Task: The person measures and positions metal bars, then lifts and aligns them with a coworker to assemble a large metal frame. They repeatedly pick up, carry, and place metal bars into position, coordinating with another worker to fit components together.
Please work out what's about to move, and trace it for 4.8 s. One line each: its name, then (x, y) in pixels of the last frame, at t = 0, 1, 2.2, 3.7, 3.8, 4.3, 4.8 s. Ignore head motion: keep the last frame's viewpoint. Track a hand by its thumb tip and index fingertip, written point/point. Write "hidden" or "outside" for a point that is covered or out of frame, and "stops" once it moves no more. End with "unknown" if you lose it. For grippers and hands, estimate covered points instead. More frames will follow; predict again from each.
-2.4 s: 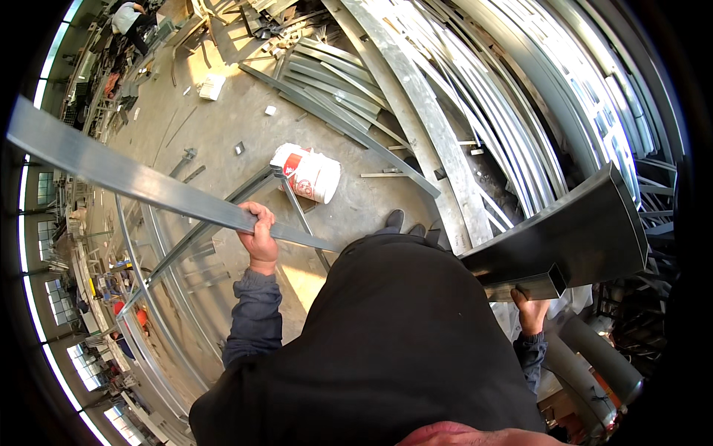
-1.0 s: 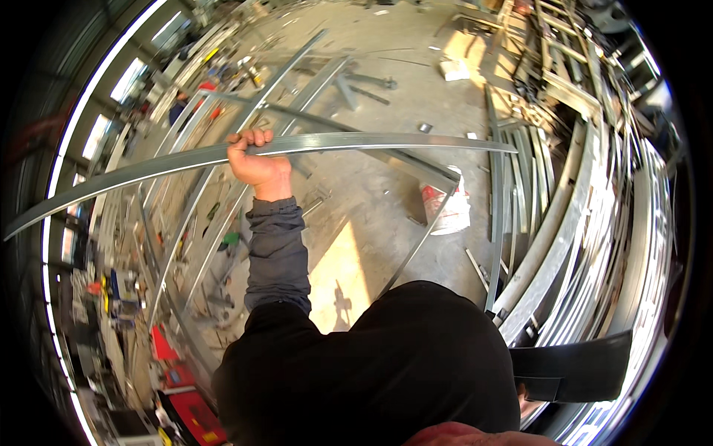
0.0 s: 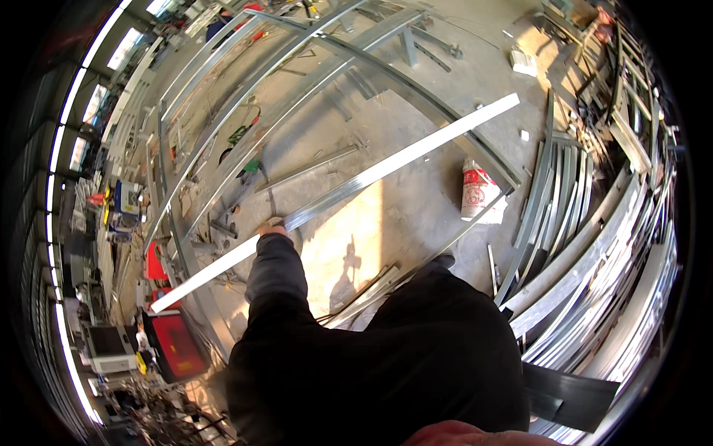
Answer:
narrow silver metal bar: (329, 201) (476, 96) stops
wide steel beam with square tube: (563, 396) (559, 418) (476, 442) (668, 270) (674, 243) (664, 174) (657, 155)
left hand: (275, 228)/(274, 227) (610, 413)/(613, 391) (518, 433)/(544, 428) (670, 237)/(667, 227) (671, 212)/(670, 199) (651, 151)/(650, 145) (648, 131)/(644, 123)
right hand: (533, 386)/(547, 389) (505, 410)/(519, 416) (436, 420)/(440, 420) (647, 339)/(649, 332) (661, 298)/(660, 291) (652, 182)/(657, 181) (646, 190)/(649, 181)

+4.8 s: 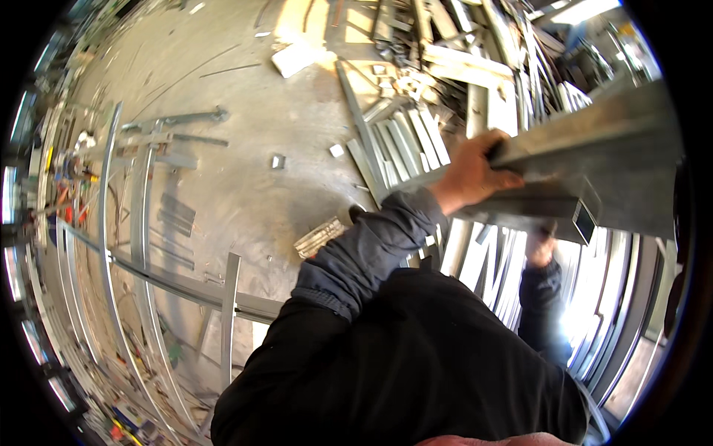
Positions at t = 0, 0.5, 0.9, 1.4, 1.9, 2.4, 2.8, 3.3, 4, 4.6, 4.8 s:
wide steel beam with square tube: (546, 178) (473, 73) outside outside outside (105, 3) (85, 52) (84, 79) (68, 117) (55, 165) (52, 178)
left hand: (522, 190)/(507, 146) (402, 64)/(405, 52) outside outside outside (124, 15)/(121, 18) (100, 44)/(100, 43) (95, 73)/(96, 72) (77, 101)/(78, 101) (60, 144)/(62, 144) (54, 157)/(56, 157)
right hand: (529, 224)/(533, 206) (465, 156)/(471, 140) (354, 20)/(376, 13) outside outside outside (71, 41)/(74, 46) (100, 58)/(108, 57) (78, 91)/(85, 89) (63, 137)/(68, 137) (58, 151)/(63, 152)

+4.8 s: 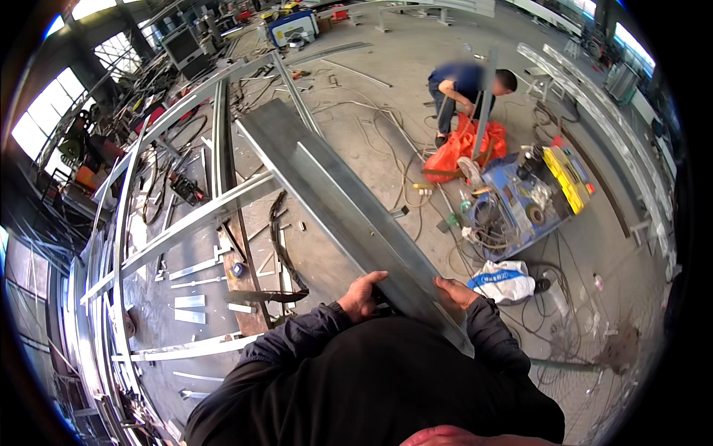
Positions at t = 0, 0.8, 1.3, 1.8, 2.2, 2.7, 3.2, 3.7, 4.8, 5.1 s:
wide steel beam with square tube: (345, 217) (302, 175) (325, 120) (302, 113) (287, 107) (281, 110) (277, 93) (278, 95) (283, 111) (282, 111)
left hand: (384, 274)/(389, 278) (298, 189)/(310, 190) (318, 159)/(322, 161) (298, 158)/(309, 159) (284, 145)/(290, 145) (279, 144)/(286, 146) (290, 135)/(297, 140) (282, 115)/(263, 117) stops
right hand: (436, 279)/(431, 284) (316, 151)/(324, 154) (310, 120)/(317, 124) (288, 119)/(296, 123) (272, 117)/(281, 122) (269, 121)/(276, 125) (279, 94)/(277, 102) (301, 78)/(308, 85) (297, 81)/(304, 92) (297, 81)/(303, 92)

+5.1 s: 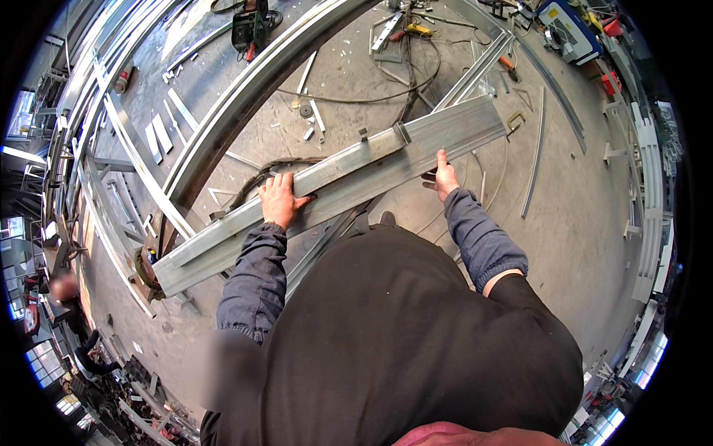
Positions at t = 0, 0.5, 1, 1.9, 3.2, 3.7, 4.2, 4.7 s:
wide steel beam with square tube: (334, 185) (330, 188) (334, 186) (329, 186) (314, 197) (309, 175) (317, 169) (323, 181)
left hand: (312, 197)/(292, 177) (312, 197)/(292, 177) (311, 197)/(293, 175) (309, 198)/(292, 175) (254, 214)/(270, 211) (251, 162)/(265, 172) (367, 234)/(370, 235) (402, 273)/(400, 270)
right hand: (441, 149)/(429, 162) (442, 149)/(428, 162) (441, 150)/(429, 162) (439, 150)/(431, 162) (509, 147)/(507, 154) (512, 214)/(508, 220) (484, 217)/(479, 211) (446, 236)/(447, 233)

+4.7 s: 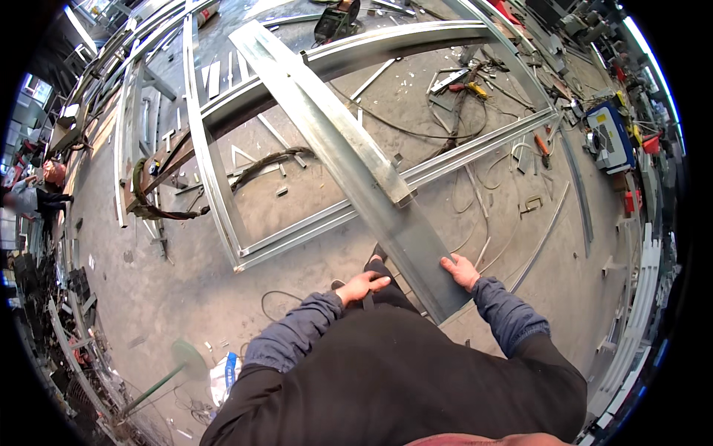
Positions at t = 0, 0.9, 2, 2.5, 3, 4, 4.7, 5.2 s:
wide steel beam with square tube: (348, 162) (294, 172) (290, 143) (377, 124) (457, 119) (460, 130) (452, 127) (456, 114)
left hand: (387, 278)/(385, 278) (278, 297)/(276, 298) (257, 345)/(275, 341) (250, 317)/(258, 325) (307, 236)/(313, 247) (328, 222)/(333, 231) (327, 215)/(326, 232) (325, 209)/(322, 231)
right hand: (441, 259)/(441, 260) (320, 308)/(326, 300) (296, 112)/(296, 121) (397, 105)/(387, 114) (487, 103)/(478, 106) (501, 96)/(490, 103) (496, 100)/(486, 116) (499, 120)/(498, 124)

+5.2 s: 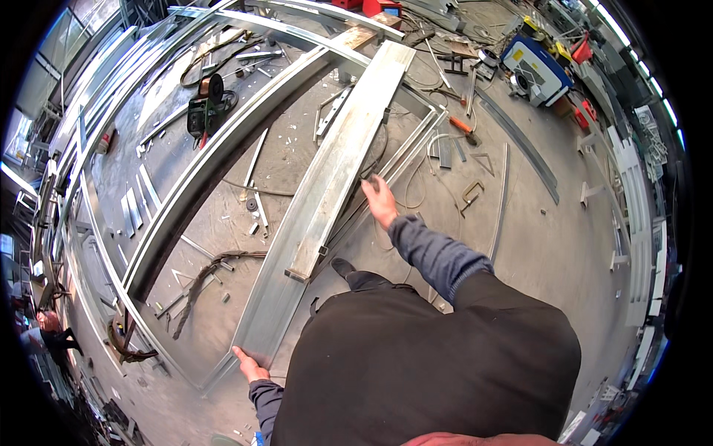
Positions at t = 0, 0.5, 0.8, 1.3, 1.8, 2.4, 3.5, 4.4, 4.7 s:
wide steel beam with square tube: (323, 190) (319, 205) (318, 202) (319, 196) (333, 182) (333, 175) (336, 165) stops
left hand: (232, 346)/(246, 352) (236, 344)/(247, 342) (236, 342)/(247, 342) (246, 313)/(228, 314) (251, 300)/(244, 306) stops
right hand: (363, 184)/(371, 180) (407, 285)/(412, 284) (394, 266)/(400, 263) (395, 191)/(398, 192) (356, 150)/(373, 159) (357, 152)/(368, 153) (354, 155)/(365, 157) stops

